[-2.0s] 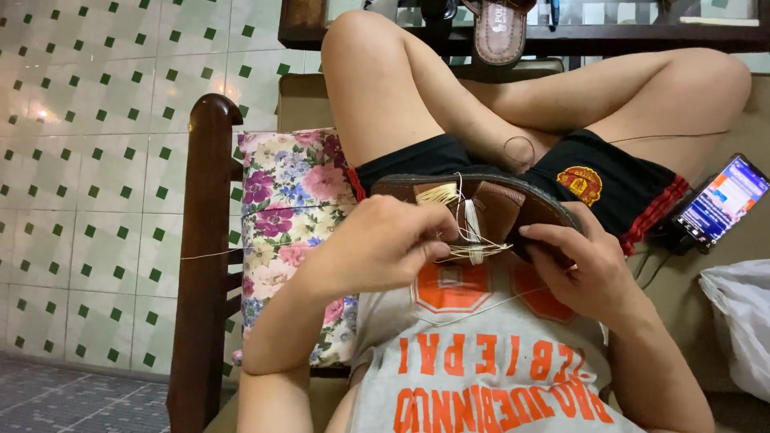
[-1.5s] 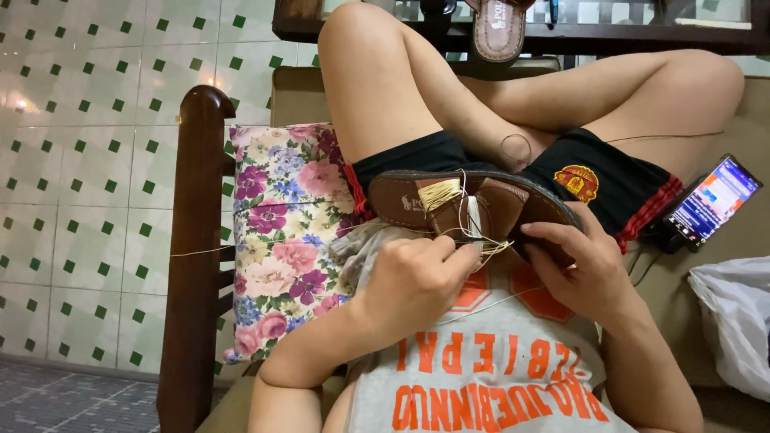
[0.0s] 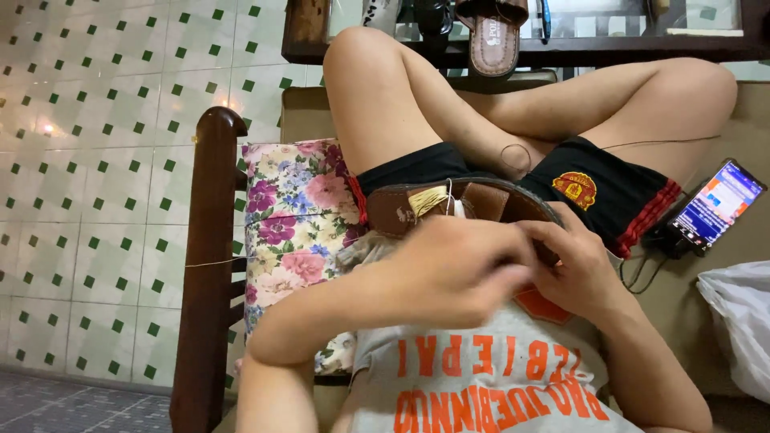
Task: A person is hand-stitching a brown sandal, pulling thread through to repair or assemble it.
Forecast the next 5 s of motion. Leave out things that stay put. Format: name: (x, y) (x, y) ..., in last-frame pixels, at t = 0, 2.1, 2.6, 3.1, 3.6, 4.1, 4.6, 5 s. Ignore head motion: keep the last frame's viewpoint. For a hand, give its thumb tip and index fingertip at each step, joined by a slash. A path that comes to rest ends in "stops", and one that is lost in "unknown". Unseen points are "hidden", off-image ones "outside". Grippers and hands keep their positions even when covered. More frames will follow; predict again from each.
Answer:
brown leather sandal: (467, 207) (479, 221) (484, 221) (487, 224) (488, 223) (492, 222) (488, 225) (474, 228)
cream stitching thread: (450, 198) (564, 238) (551, 243) (536, 248) (517, 255) (516, 253) (511, 257) (499, 266)
left hand: (529, 277)/(532, 284) (434, 207)/(428, 187) (438, 213)/(432, 189) (435, 221)/(432, 192) (427, 222)/(430, 191) (432, 217)/(435, 190) (430, 229)/(431, 197) (434, 246)/(441, 235)
right hand: (526, 254)/(511, 226) (660, 246)/(668, 246) unknown

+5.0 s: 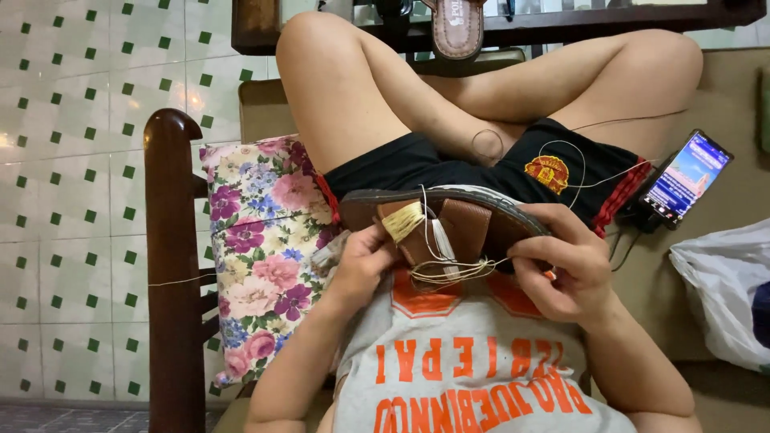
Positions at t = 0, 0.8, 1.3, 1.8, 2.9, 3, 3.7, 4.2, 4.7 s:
brown leather sandal: (448, 226) (457, 249) (462, 243) (459, 234) (453, 230) (454, 231) (459, 216) stops
cream stitching thread: (475, 267) (442, 304) (446, 291) (445, 279) (457, 280) (459, 277) (488, 251) (480, 255) (475, 258)
left hand: (408, 248)/(414, 234) (431, 261)/(433, 238) (416, 256)/(434, 251) (379, 241)/(377, 235) (414, 286)/(410, 296) (425, 289)/(417, 293) (478, 281)/(465, 273) (424, 358)/(420, 352) (432, 279)/(449, 278)
right hand: (519, 255)/(510, 255) (536, 293)/(508, 296) (541, 281)/(516, 282) (545, 267)/(522, 270) (545, 243)/(526, 240) (544, 237)/(524, 236) (542, 228)/(522, 219) (543, 221)/(522, 211) (535, 236)/(519, 229)

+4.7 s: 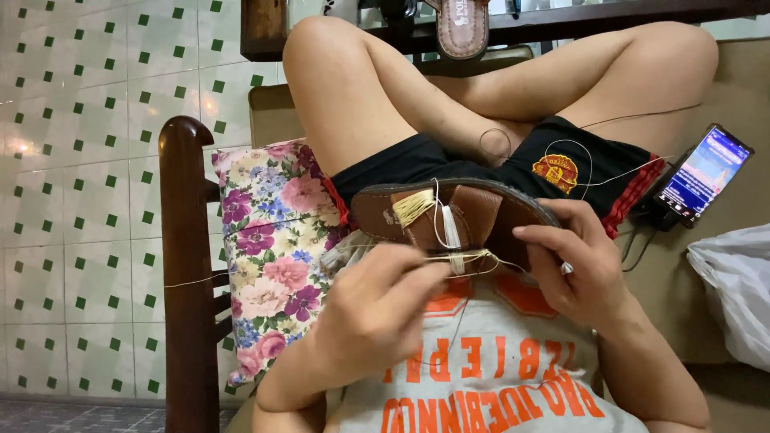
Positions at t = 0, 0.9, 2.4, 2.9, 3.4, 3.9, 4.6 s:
brown leather sandal: (455, 220) (462, 223) (465, 222) (473, 214) (472, 207) (459, 213) (463, 219)
cream stitching thread: (472, 260) (501, 287) (457, 268) (485, 263) (442, 257) (424, 255) (480, 257)
left hand: (430, 281)/(446, 280) (473, 267)/(478, 274) (433, 299)/(411, 286) (476, 295)/(461, 294) unknown
right hand: (537, 237)/(520, 230) (538, 258)/(513, 250) (539, 234)/(516, 221) (541, 229)/(521, 214) (544, 218)/(526, 204) (542, 230)/(521, 217) (536, 239)/(516, 234)

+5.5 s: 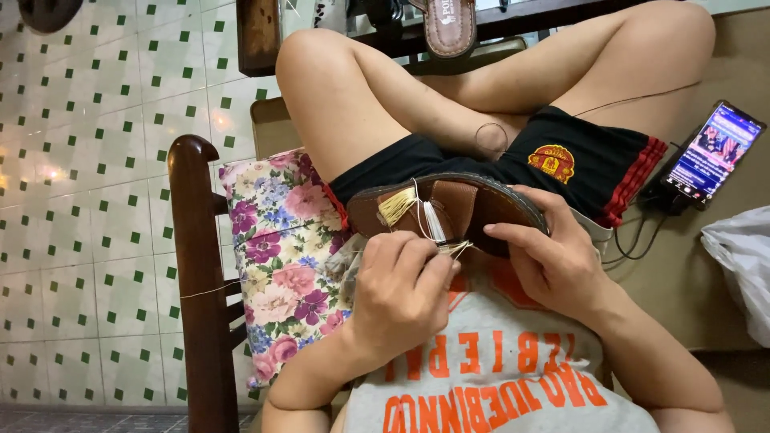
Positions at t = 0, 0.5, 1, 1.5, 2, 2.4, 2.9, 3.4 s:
brown leather sandal: (448, 214) (441, 213) (434, 215) (439, 214) (441, 229) (456, 230) (454, 234) (442, 230)
cream stitching thread: (457, 248) (479, 265) (504, 214) (506, 223) (493, 240) (493, 263) (483, 266) (457, 275)
left hand: (454, 261)/(442, 268) (572, 403)/(557, 398) unknown
right hand: (515, 232)/(490, 227) (495, 261)/(475, 250) (549, 194)/(545, 193) (556, 201)/(557, 204) (550, 208)/(549, 202) (580, 239)/(571, 244) (530, 261)/(514, 268) (499, 259)/(501, 256)

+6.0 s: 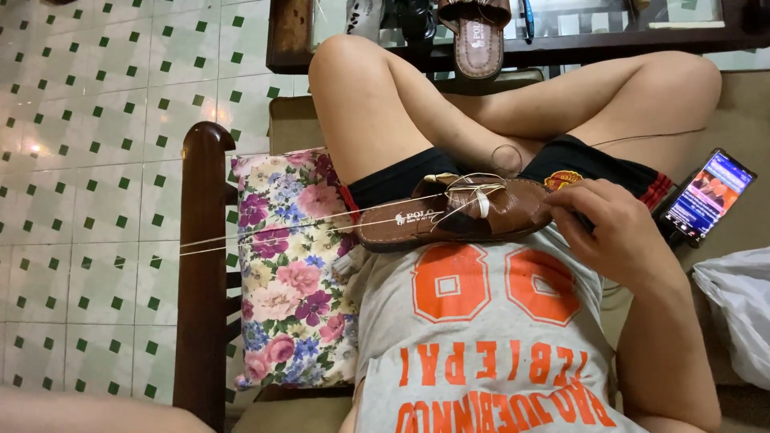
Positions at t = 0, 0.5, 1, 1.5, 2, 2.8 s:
cream stitching thread: hidden hidden (386, 230) (459, 204) (462, 202) (445, 253)
right hand: (551, 211)/(548, 202) (450, 224)/(451, 205) (463, 196)/(466, 197) (489, 199)/(479, 197) (494, 199)/(502, 208) (523, 185)/(520, 166)

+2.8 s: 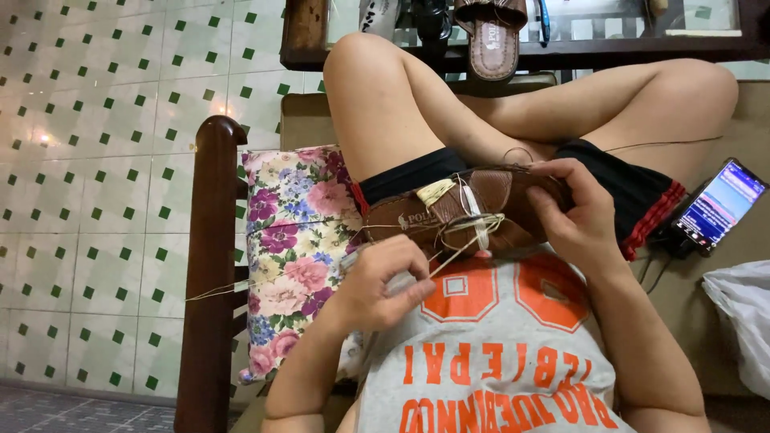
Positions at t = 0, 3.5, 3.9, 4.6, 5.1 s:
cream stitching thread: (455, 253) (462, 225) (227, 295) (490, 288) (497, 289)
left hand: (438, 285)/(425, 287) (208, 250)/(222, 251) (407, 152)/(433, 124) (459, 330)/(469, 360) (477, 234)/(502, 245)
right hand: (534, 188)/(531, 170) (538, 170)/(517, 175) (425, 235)/(402, 267) (502, 236)/(480, 238) (512, 395)/(488, 377)

